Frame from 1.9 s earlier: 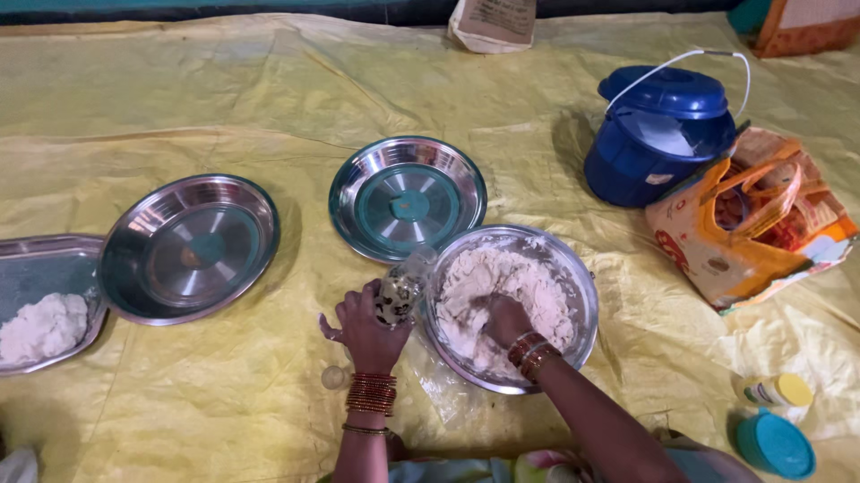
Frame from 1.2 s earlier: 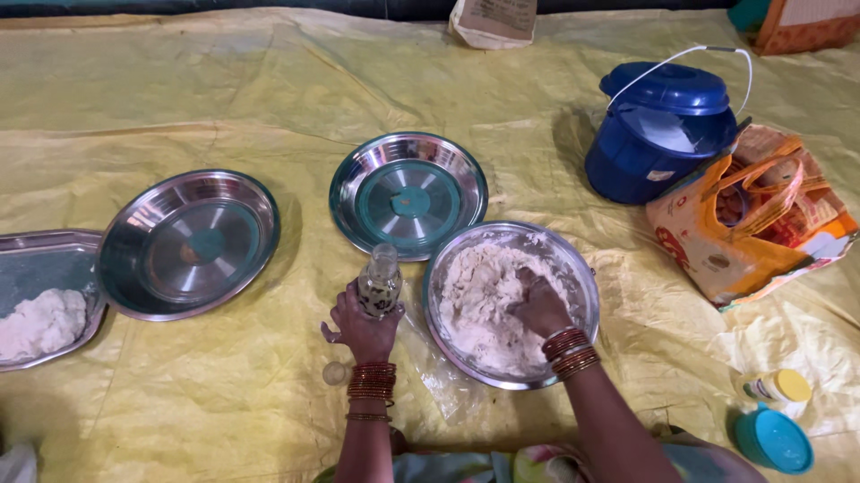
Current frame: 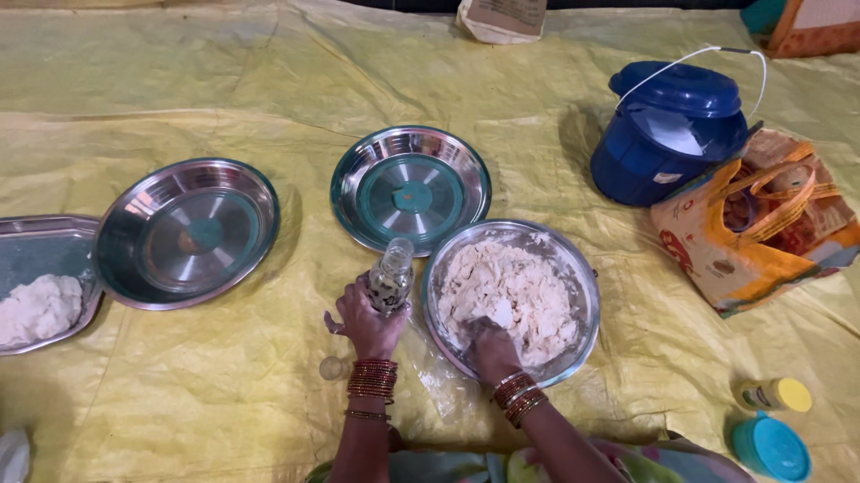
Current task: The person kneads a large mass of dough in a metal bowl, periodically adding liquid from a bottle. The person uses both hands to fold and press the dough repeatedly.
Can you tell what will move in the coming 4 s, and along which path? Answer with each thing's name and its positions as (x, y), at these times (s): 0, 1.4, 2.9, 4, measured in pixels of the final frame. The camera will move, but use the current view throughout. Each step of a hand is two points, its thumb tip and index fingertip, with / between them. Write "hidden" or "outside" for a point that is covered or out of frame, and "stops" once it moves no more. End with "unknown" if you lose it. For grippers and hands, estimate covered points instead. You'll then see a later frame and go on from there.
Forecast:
clear bottle with black pattern: (390, 280) (416, 302) (392, 300) (353, 278)
left hand: (408, 307)/(369, 277) (422, 318)/(417, 274) (413, 323)/(415, 279) (391, 288)/(337, 275)
right hand: (471, 343)/(468, 327) (509, 295)/(505, 285) (498, 295)/(494, 297) (563, 259)/(567, 270)

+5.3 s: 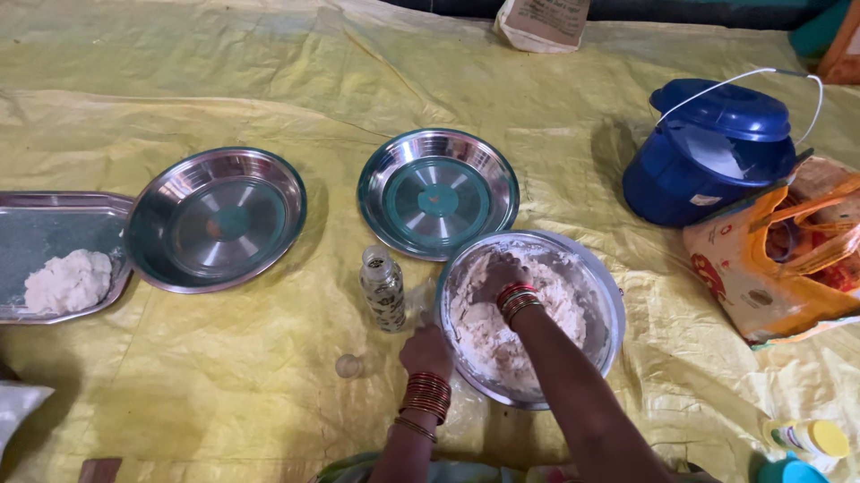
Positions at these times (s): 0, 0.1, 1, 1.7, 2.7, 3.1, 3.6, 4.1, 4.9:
left hand: (450, 333)/(432, 317) (443, 334)/(430, 317) (442, 338)/(439, 321) (443, 337)/(431, 323) (446, 336)/(432, 317) (451, 342)/(432, 323) (453, 338)/(434, 320) (444, 337)/(431, 312) (448, 331)/(432, 298)
right hand: (474, 299)/(496, 253) (476, 296)/(490, 256) (502, 363)/(466, 339) (500, 324)/(487, 293) (527, 323)/(497, 272) (510, 295)/(511, 262) (549, 338)/(537, 293) (491, 355)/(468, 331) (554, 291)/(573, 285)

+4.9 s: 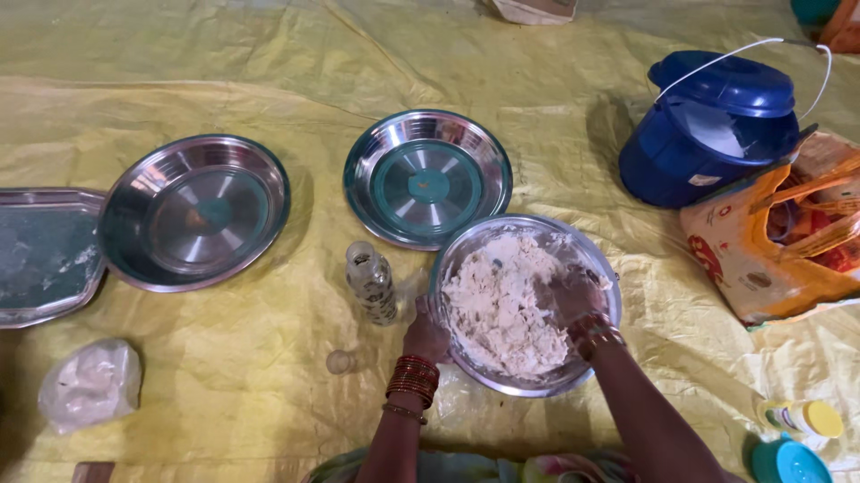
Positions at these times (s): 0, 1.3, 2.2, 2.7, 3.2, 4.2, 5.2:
large mass of dough: (508, 303) (499, 310) (511, 317) (510, 310) (496, 310) (517, 302) (508, 326)
left hand: (441, 326)/(423, 292) (446, 331)/(419, 310) (448, 328)/(424, 286) (449, 332)/(422, 289) (442, 334)/(421, 298) (443, 333)/(424, 296) (441, 335)/(424, 292)
right hand: (549, 280)/(568, 274) (489, 261)/(494, 243) (545, 391)/(524, 300) (500, 316)/(480, 278) (507, 282)/(501, 264) (478, 345)/(482, 305) (459, 317)/(467, 275)

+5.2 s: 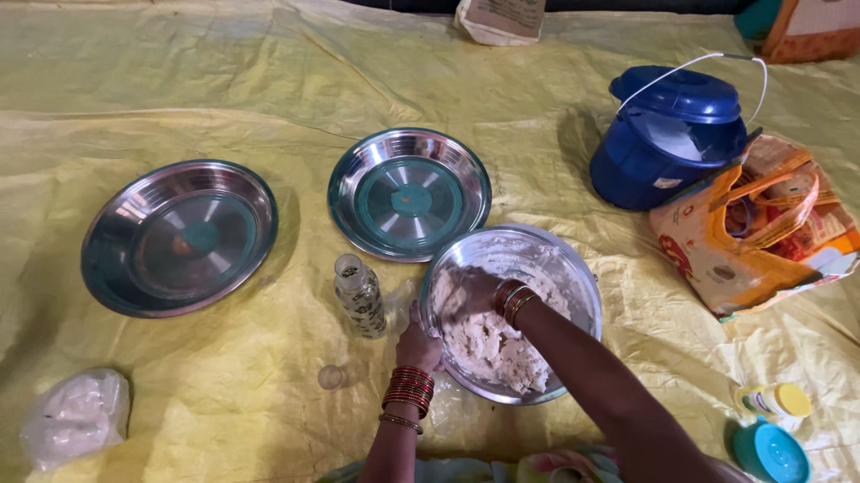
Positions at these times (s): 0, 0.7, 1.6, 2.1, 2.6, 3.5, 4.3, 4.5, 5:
large mass of dough: (497, 329) (508, 314) (504, 328) (498, 320) (491, 311) stops
right hand: (449, 323)/(455, 282) (452, 307)/(450, 288) (564, 344)/(523, 295) (513, 347)/(475, 305) (469, 306)/(468, 266) (488, 310)/(481, 286) (521, 285)/(515, 273) (498, 274)/(494, 263) (553, 337)/(553, 334)

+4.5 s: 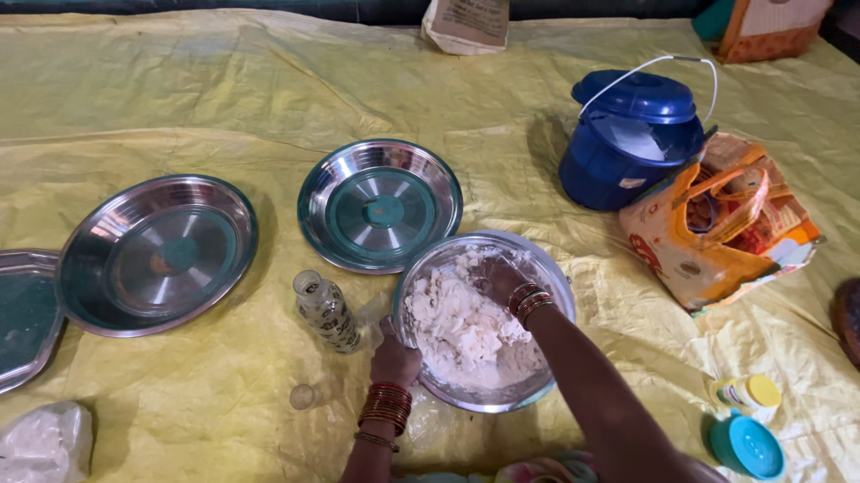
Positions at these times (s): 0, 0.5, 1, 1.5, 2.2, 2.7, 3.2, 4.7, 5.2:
large mass of dough: (468, 322) (471, 326) (460, 321) (473, 316) (474, 311) (473, 298) (470, 306) (474, 302) (478, 307)
right hand: (475, 282)/(472, 271) (534, 342)/(534, 339) (473, 350)/(476, 292) (501, 278)/(490, 257) (468, 296)/(468, 295) (468, 308)/(464, 271) (446, 316)/(449, 309) (517, 324)/(527, 312) (474, 346)/(478, 336)

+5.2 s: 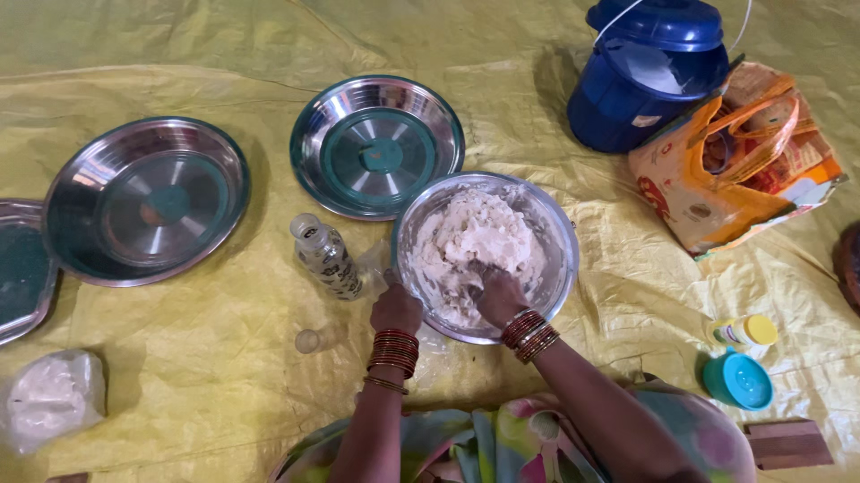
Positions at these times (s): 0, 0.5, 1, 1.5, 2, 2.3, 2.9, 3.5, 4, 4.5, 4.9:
clear bottle with black pattern: (325, 258) (325, 258) (325, 258) (385, 250) (402, 269) (384, 267) (380, 269) (378, 266) stops
left hand: (408, 297)/(385, 269) (360, 250)/(334, 251) (341, 284)/(280, 255) (401, 267)/(366, 235) (408, 286)/(417, 244) (384, 273)/(406, 242) (377, 275)/(400, 243) (377, 279)/(396, 241) (382, 274)/(383, 234) (392, 275)/(379, 233) (392, 278)/(373, 231)
right hand: (471, 291)/(475, 281) (529, 273)/(526, 262) (483, 258)/(497, 265) (489, 269)/(483, 267) (507, 268)/(491, 267) (501, 270)/(487, 269) (491, 264)/(479, 266) (489, 267)/(475, 263) (465, 274)/(460, 281) (523, 275)/(524, 266) (506, 298)/(518, 278)

